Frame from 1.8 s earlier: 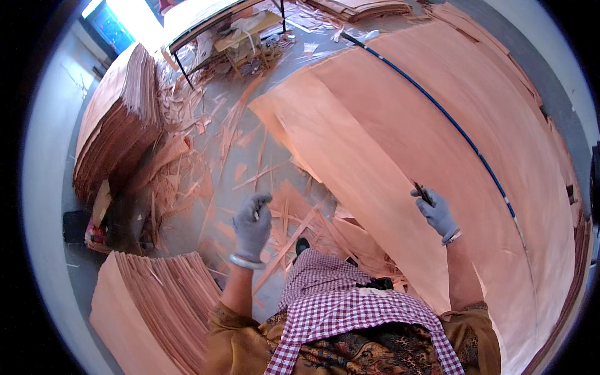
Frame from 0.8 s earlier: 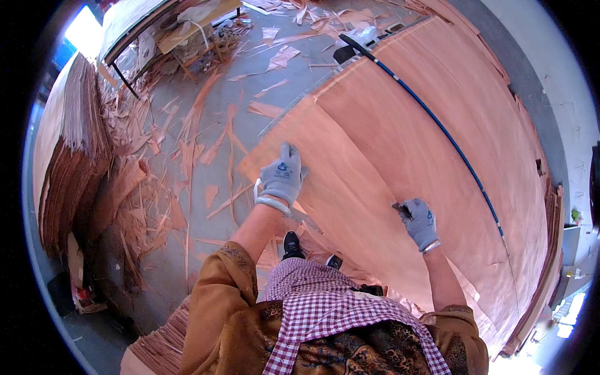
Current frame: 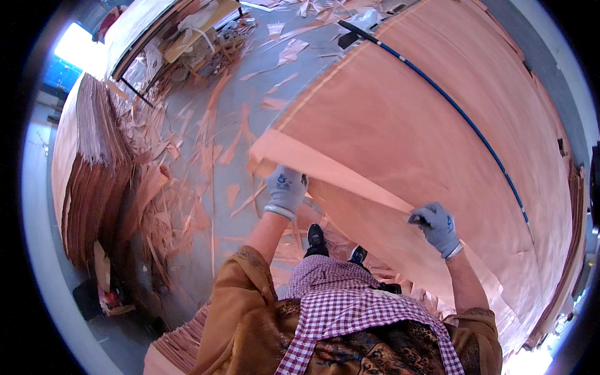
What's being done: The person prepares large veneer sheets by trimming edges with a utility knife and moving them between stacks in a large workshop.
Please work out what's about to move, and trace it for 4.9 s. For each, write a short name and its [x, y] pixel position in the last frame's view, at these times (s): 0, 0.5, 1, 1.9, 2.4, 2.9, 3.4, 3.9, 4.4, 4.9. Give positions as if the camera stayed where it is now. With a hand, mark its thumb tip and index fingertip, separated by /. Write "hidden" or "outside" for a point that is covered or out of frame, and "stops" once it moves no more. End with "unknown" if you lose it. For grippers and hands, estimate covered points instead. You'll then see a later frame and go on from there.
black utility knife: [417, 220] [371, 159] [301, 130] [426, 219] [487, 283] [502, 295] [454, 261] [451, 261] [450, 261] [476, 266]
long narrow veneer sheet: [366, 208] [370, 198] [443, 276] stops
thin veneer offcut strip: hidden hidden hidden hidden hidden hidden [444, 225] [426, 213] [442, 184] [442, 184]
white paper tape strip: hidden hidden hidden hidden hidden hidden hidden [358, 232] [334, 256] [435, 271]
left hand: [303, 172]/[298, 159] [310, 168]/[294, 145] [310, 168]/[291, 143] [397, 223]/[400, 193] [370, 206]/[379, 178] [373, 207]/[380, 182] [397, 224]/[401, 197] [419, 195]/[421, 185] [338, 300]/[340, 290] [468, 258]/[475, 245]
right hand: [420, 224]/[415, 215] [376, 172]/[377, 172] [315, 143]/[322, 141] [433, 235]/[432, 231] [490, 292]/[487, 289] [500, 303]/[500, 303] [449, 268]/[452, 270] [448, 269]/[450, 269] [447, 269]/[449, 270] [472, 272]/[461, 267]

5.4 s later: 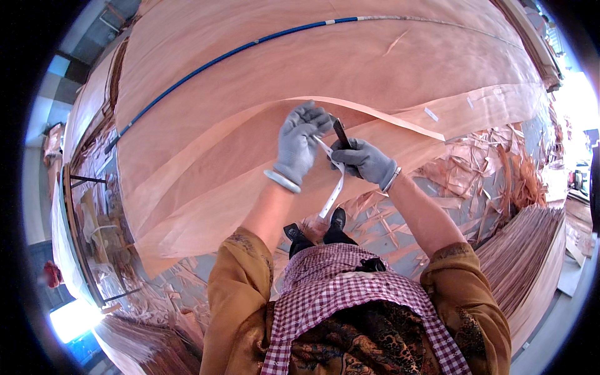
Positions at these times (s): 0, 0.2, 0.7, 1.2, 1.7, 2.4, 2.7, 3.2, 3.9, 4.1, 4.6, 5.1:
black utility knife: [341, 135] [344, 136] [355, 134] [352, 135] [350, 136] [355, 138] [300, 193] [231, 170] [175, 195] [182, 195] [180, 221] [141, 223]
white paper tape strip: [337, 178] [337, 176] [360, 170] [363, 168] [361, 168] [360, 169] [318, 225] [275, 199] [218, 212] [222, 211] [222, 226] [175, 209]
left hand: [309, 124]/[308, 104] [289, 146]/[290, 129] [318, 168]/[317, 153] [326, 161]/[327, 140] [324, 149]/[319, 127] [331, 158]/[339, 140] [315, 166]/[322, 150] [231, 203]/[220, 186] [194, 230]/[180, 218] [192, 232]/[178, 220] [193, 228]/[182, 216] [161, 243]/[150, 239]
right hand: [334, 154]/[331, 157] [337, 152]/[333, 155] [348, 152]/[343, 146] [351, 151]/[348, 143] [353, 152]/[359, 145] [352, 155]/[361, 156] [300, 214]/[302, 216] [235, 185]/[241, 180] [177, 210]/[183, 207] [186, 209]/[189, 204] [185, 236]/[191, 233] [149, 226]/[149, 224]

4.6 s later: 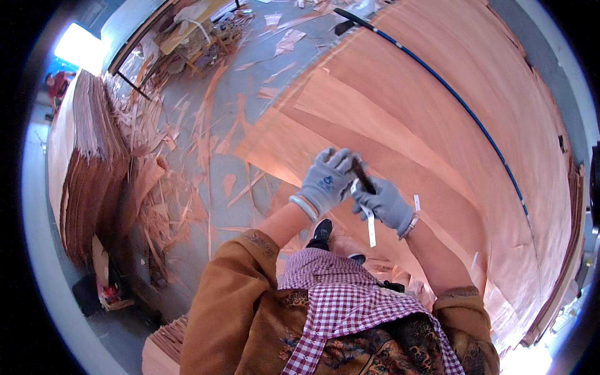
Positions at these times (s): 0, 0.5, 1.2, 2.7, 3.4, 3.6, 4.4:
black utility knife: [363, 176] [294, 99] [342, 228] [485, 280] [483, 277] [486, 275] [497, 293]
thin veneer offcut strip: [427, 159] [427, 159] [427, 159] [510, 244] [505, 237] [495, 243] [495, 243]
white paper tape strip: [368, 216] [321, 132] hidden hidden hidden hidden hidden
left hand: [353, 188]/[360, 169] [298, 147]/[292, 128] [283, 126]/[277, 106] [477, 288]/[479, 283] [474, 281]/[482, 270] [474, 277]/[481, 266] [493, 309]/[499, 299]
right hand: [353, 192]/[354, 193] [298, 114]/[300, 113] [352, 242]/[350, 235] [487, 288]/[487, 287] [484, 288]/[484, 283] [487, 285]/[486, 280] [496, 302]/[496, 300]

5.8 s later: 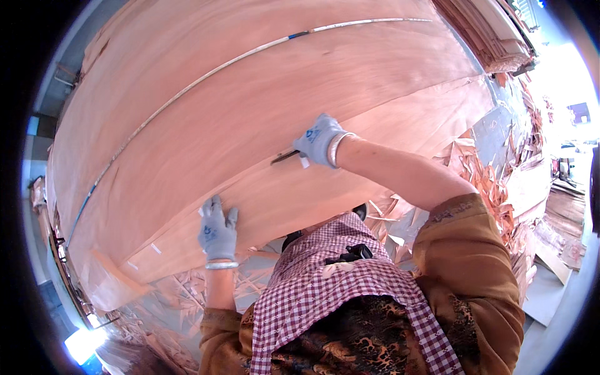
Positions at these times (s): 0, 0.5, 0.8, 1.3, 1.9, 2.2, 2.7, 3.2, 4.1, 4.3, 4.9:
black utility knife: [285, 157] [362, 121] [396, 106] [423, 100] [475, 91] [488, 83] [471, 58] [475, 75] [497, 105] [498, 104] [488, 89]
thin veneer offcut strip: [103, 262] [103, 262] [103, 262] [103, 262] [103, 262] [103, 262] [398, 81] [392, 68] stops
white paper tape strip: hidden hidden hidden hidden hidden hidden hidden hidden hidden [497, 103] [479, 81]
left hand: [232, 212]/[216, 198] [316, 169]/[304, 150] [364, 153]/[345, 135] [427, 120]/[411, 103] [421, 123]/[405, 106] [425, 123]/[408, 107] [421, 122]/[407, 101] [419, 123]/[405, 106] [501, 101]/[494, 86] [494, 95]/[487, 86] [469, 58]/[467, 51]
right hand: [315, 156]/[307, 152] [386, 122]/[383, 122] [414, 108]/[408, 107] [439, 105]/[435, 105] [485, 92]/[482, 92] [494, 88]/[492, 87] [475, 65]/[475, 64] [480, 83]/[478, 79] [501, 112]/[493, 108] [500, 114]/[495, 113] [486, 93]/[482, 92]

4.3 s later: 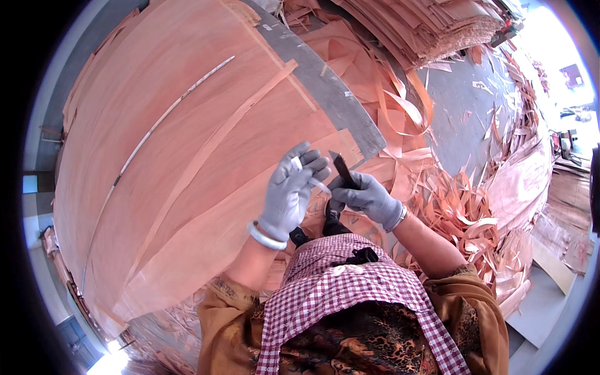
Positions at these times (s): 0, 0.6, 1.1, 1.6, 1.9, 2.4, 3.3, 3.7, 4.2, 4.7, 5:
black utility knife: [343, 171] [353, 126] [354, 123] [348, 132] [346, 131] [334, 137] [358, 143] [370, 169] [366, 148] [367, 173] [411, 184]
white paper tape strip: [317, 183] [322, 122] [324, 121] [327, 131] [325, 129] stops
left hand: [307, 169]/[307, 146] [283, 94]/[283, 80] [306, 129]/[302, 131] [317, 112]/[308, 118] [312, 107]/[304, 115] [298, 111]/[297, 114] [309, 131]/[311, 110] [319, 148]/[322, 119] [341, 172]/[340, 147] [339, 164]/[332, 139] [342, 166]/[334, 139]
right hand: [339, 195]/[332, 192] [342, 138]/[340, 136] [343, 135]/[341, 133] [341, 146]/[341, 148] [340, 147]/[339, 149] [337, 149]/[344, 143] [351, 145]/[344, 149] [364, 172]/[358, 177] [367, 166]/[372, 169] [374, 192]/[380, 192] [411, 198]/[410, 202]

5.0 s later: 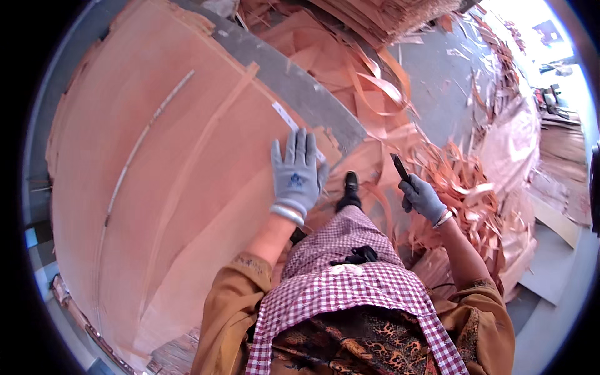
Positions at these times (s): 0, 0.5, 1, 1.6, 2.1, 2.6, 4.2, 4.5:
black utility knife: [400, 170] [414, 116] [349, 65] outside outside outside [240, 15] [242, 5]
long white paper tape strip: hidden hidden hidden hidden hidden outside [285, 70] [346, 120]
left hand: [324, 164]/[311, 137] [239, 125]/[216, 113] [247, 131]/[222, 118] [250, 119]/[228, 108] [264, 20]/[255, 17] outside [359, 119]/[365, 126] [395, 119]/[397, 127]
right hand: [403, 185]/[402, 189] [419, 128]/[416, 126] [356, 73]/[358, 77] outside/[252, 4] [211, 3]/[209, 9] outside [245, 12]/[238, 17] [256, 6]/[248, 14]

